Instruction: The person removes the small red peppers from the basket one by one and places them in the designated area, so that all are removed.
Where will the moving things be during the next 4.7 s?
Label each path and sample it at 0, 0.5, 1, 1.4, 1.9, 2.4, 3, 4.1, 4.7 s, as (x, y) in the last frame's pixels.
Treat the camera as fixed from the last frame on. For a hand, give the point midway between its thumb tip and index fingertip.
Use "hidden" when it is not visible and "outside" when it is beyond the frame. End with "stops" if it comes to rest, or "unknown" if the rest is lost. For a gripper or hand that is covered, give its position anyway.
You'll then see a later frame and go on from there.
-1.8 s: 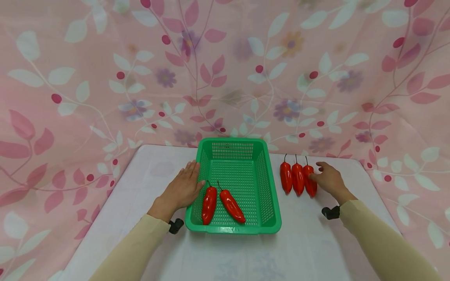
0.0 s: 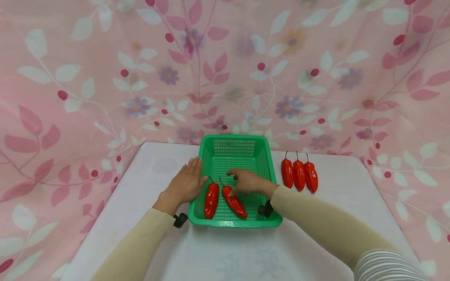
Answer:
small red pepper: (234, 202) (234, 202) (233, 186) (236, 175) (241, 168) (248, 163) (258, 159) (288, 159) (308, 164)
right hand: (226, 186) (225, 194) (226, 179) (230, 165) (237, 157) (244, 153) (255, 148) (286, 149) (307, 156)

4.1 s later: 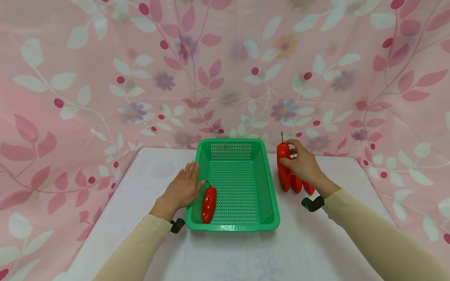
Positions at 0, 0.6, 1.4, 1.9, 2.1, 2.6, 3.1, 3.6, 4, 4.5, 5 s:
small red pepper: (284, 162) (304, 166) (322, 173) (323, 177) (321, 178) (320, 179) stops
right hand: (282, 151) (302, 157) (320, 165) (322, 170) (321, 171) (319, 173) (318, 173) (318, 174) (319, 173) (318, 169) (298, 156)

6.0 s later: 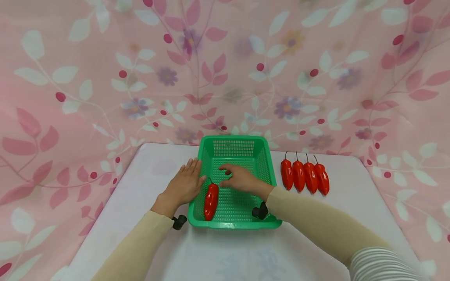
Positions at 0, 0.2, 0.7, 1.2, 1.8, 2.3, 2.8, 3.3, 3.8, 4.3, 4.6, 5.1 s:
small red pepper: (211, 201) (211, 201) (211, 201) (211, 202) (222, 184) (233, 170) (245, 164) (259, 160) (279, 155) (299, 158) (314, 163) (334, 169)
right hand: (217, 177) (211, 183) (208, 183) (212, 189) (220, 174) (230, 160) (242, 154) (257, 150) (277, 146) (298, 149) (312, 154) (333, 162)

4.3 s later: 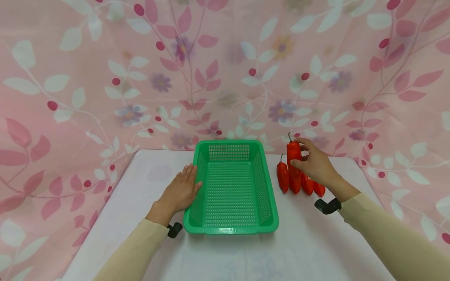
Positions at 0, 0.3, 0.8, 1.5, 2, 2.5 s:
small red pepper: (294, 160) (308, 164) (329, 171) (335, 177) (333, 180) hidden
right hand: (292, 151) (307, 156) (327, 163) (335, 170) (333, 172) unknown

